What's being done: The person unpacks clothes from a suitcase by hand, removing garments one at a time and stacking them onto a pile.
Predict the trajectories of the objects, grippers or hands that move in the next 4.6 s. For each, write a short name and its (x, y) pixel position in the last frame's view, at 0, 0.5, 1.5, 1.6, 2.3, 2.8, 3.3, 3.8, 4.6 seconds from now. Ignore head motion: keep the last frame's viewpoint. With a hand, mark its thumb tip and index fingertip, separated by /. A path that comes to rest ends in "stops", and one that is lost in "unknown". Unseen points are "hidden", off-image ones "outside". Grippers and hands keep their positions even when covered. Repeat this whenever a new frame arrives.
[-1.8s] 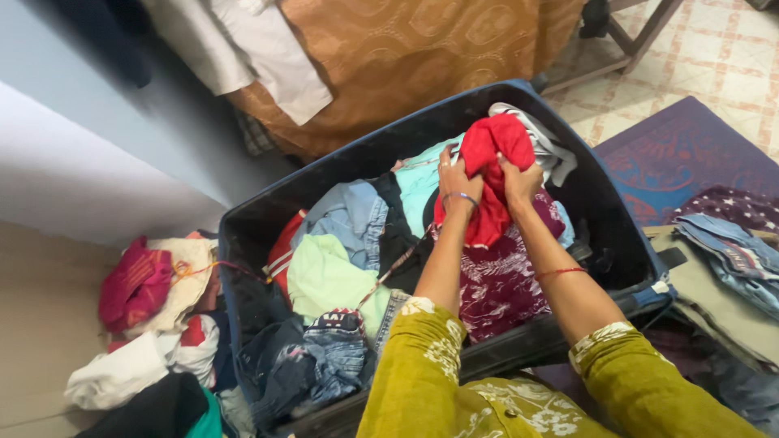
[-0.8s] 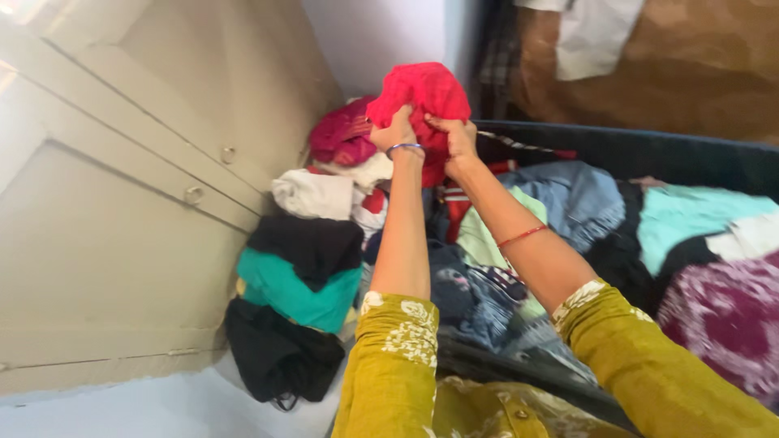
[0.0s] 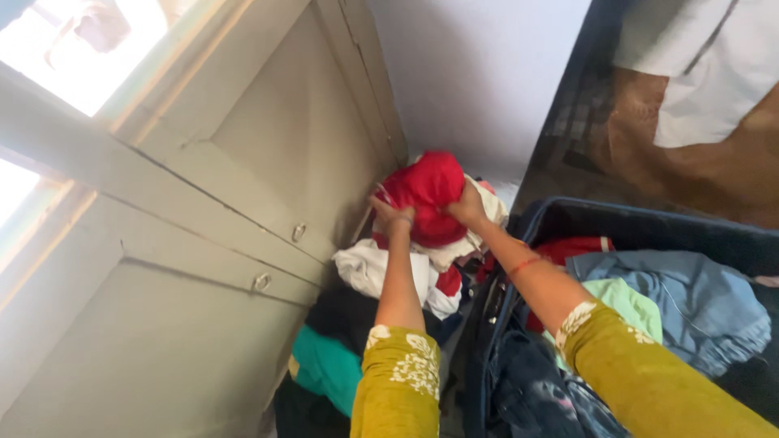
red garment: (428, 192) (416, 193) (445, 202) stops
maroon garment with white floral print: outside outside outside outside outside outside outside outside (662, 263)
left hand: (410, 209)/(368, 200) (430, 245)/(414, 197) (563, 261)/(552, 224) (586, 275)/(580, 237) outside outside outside outside (564, 173)/(546, 159)
right hand: (433, 206)/(440, 182) (432, 229)/(422, 201) (567, 266)/(565, 234) (585, 278)/(593, 250) outside outside outside outside (653, 210)/(652, 194)

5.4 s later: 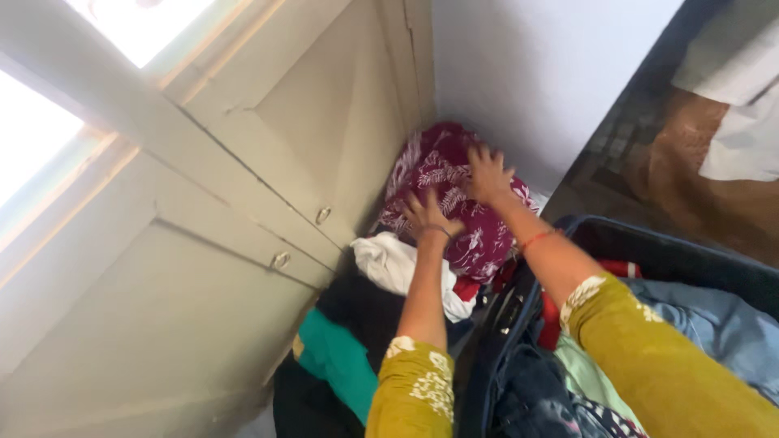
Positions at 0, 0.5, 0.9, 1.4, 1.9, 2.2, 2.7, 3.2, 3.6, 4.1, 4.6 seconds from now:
maroon garment with white floral print: (453, 201) (455, 191) (495, 218) stops
left hand: (461, 231)/(427, 187) (476, 249)/(441, 201) (483, 249)/(469, 214) (647, 296)/(674, 264) outside/(774, 365) outside/(767, 385) outside/(727, 407) outside outside outside/(734, 426) outside/(760, 372)
right hand: (458, 183)/(469, 145) (453, 208)/(458, 180) (485, 243)/(484, 214) (657, 313)/(685, 279) outside outside outside outside outside outside outside

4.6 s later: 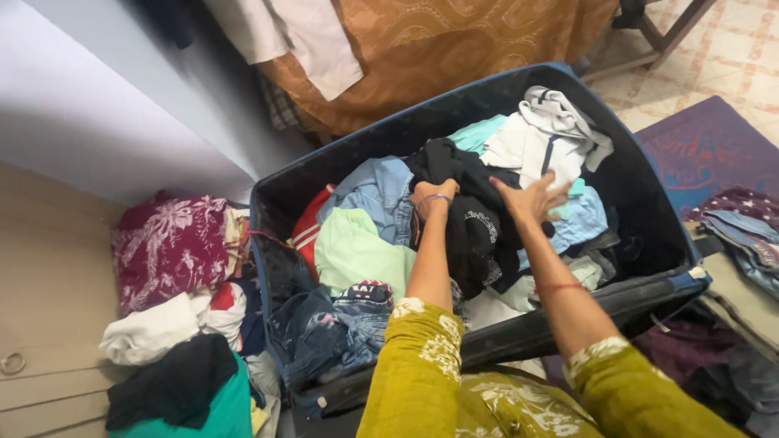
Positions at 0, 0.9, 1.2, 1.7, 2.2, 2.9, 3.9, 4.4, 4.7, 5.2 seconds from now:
black garment with white print: (472, 213) (403, 158) (316, 162) (98, 190) (165, 262) (153, 251) stops
white shirt with navy trim: (548, 136) (548, 136) (548, 136) (548, 136) (548, 136) (548, 136) (548, 136) (523, 148) stops
left hand: (455, 187)/(437, 193) (388, 153)/(377, 151) (301, 147)/(295, 158) (90, 210)/(89, 201) (212, 256)/(152, 244) (218, 238)/(177, 229) (506, 171)/(482, 142) (515, 157)/(482, 138) (521, 113)/(493, 141) (508, 139)/(498, 139)
right hand: (493, 182)/(552, 166) (423, 150)/(416, 151) (351, 159)/(345, 162) (164, 184)/(151, 177) (180, 250)/(161, 237) (213, 245)/(187, 228) (516, 148)/(539, 120) (516, 144)/(547, 123) (533, 135)/(541, 124) (532, 134)/(537, 133)

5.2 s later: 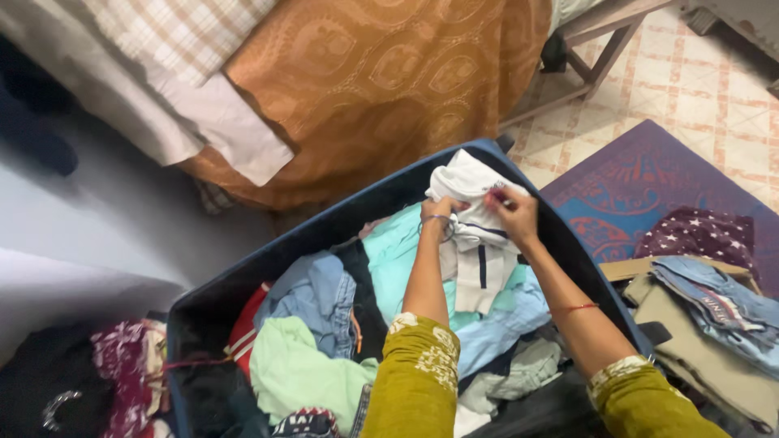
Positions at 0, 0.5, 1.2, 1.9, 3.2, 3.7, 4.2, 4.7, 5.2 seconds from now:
white shirt with navy trim: (477, 225) (396, 215) (48, 426) outside outside stops
turquoise shirt: (399, 262) (399, 262) (399, 262) (399, 262) (399, 262) (399, 262) (459, 274) (488, 255) (430, 243)
left hand: (461, 206)/(451, 204) (376, 219)/(382, 207) (81, 403)/(86, 422) outside (308, 310)/(291, 298) (420, 266)/(401, 262) (423, 263)/(397, 261) (450, 234)/(442, 224) (377, 235)/(366, 222)
right hand: (485, 202)/(490, 198) (432, 197)/(428, 180) (116, 337)/(128, 319) outside (314, 307)/(295, 283) (433, 255)/(442, 227) (470, 239)/(506, 212) (487, 217)/(519, 212) (464, 215)/(454, 211)

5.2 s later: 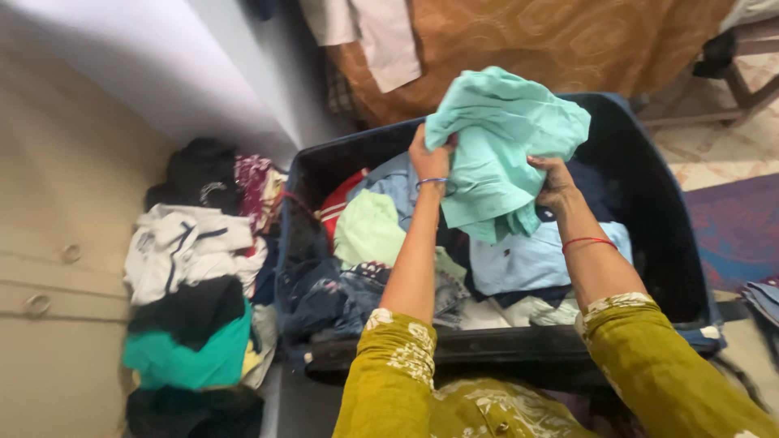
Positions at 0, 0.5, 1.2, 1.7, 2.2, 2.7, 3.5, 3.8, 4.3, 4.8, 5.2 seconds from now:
turquoise shirt: (499, 148) (340, 195) (170, 344) (189, 343) (194, 339) (207, 331) stops
pale green shirt: (371, 231) (371, 231) (371, 231) (371, 231) (371, 231) (371, 231) (371, 231) (370, 225) (378, 225) (387, 230) (395, 233)
left hand: (451, 142)/(446, 126) (300, 205)/(288, 207) (127, 324)/(75, 332) (237, 316)/(191, 323) (245, 313)/(200, 319) (261, 268)/(233, 260) (385, 241)/(365, 222) (386, 233)/(349, 233) (387, 242)/(369, 239) (380, 232)/(377, 229) (402, 244)/(373, 250)
right hand: (533, 160)/(524, 156) (391, 153)/(380, 154) (234, 322)/(229, 321) (236, 312)/(237, 267) (254, 318)/(233, 293) (279, 276)/(257, 246) (393, 241)/(392, 204) (383, 240)/(396, 193) (381, 233)/(396, 198) (381, 217)/(396, 191) (405, 256)/(399, 217)

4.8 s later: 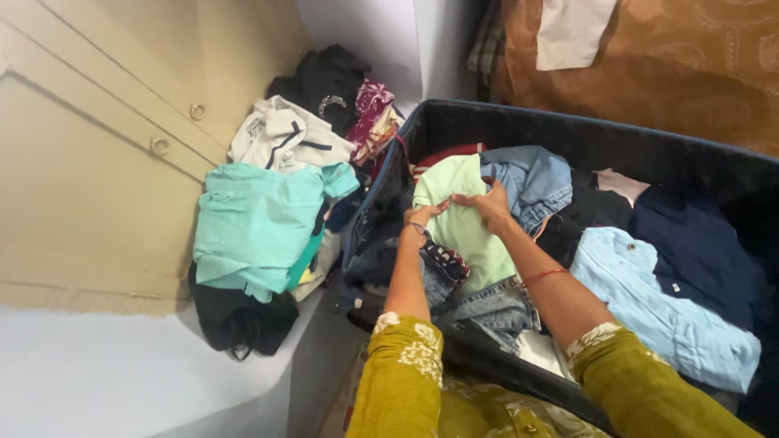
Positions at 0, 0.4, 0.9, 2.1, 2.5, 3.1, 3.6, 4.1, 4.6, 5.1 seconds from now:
pale green shirt: (463, 219) (464, 222) (469, 208) (336, 131) (168, 156) (198, 223) (215, 231) (228, 224) stops
left hand: (442, 210)/(439, 204) (456, 231)/(423, 222) (454, 197)/(438, 201) (291, 53)/(289, 43) (141, 132)/(116, 116) (229, 202)/(194, 194) (244, 220)/(224, 203) (255, 215)/(240, 205) (390, 200)/(375, 166) (482, 221)/(483, 182)
right hand: (454, 199)/(481, 179) (457, 246)/(469, 205) (469, 220)/(466, 202) (333, 41)/(333, 30) (181, 112)/(174, 89) (232, 194)/(229, 162) (251, 219)/(233, 201) (266, 220)/(255, 202) (399, 189)/(396, 156) (500, 213)/(514, 181)

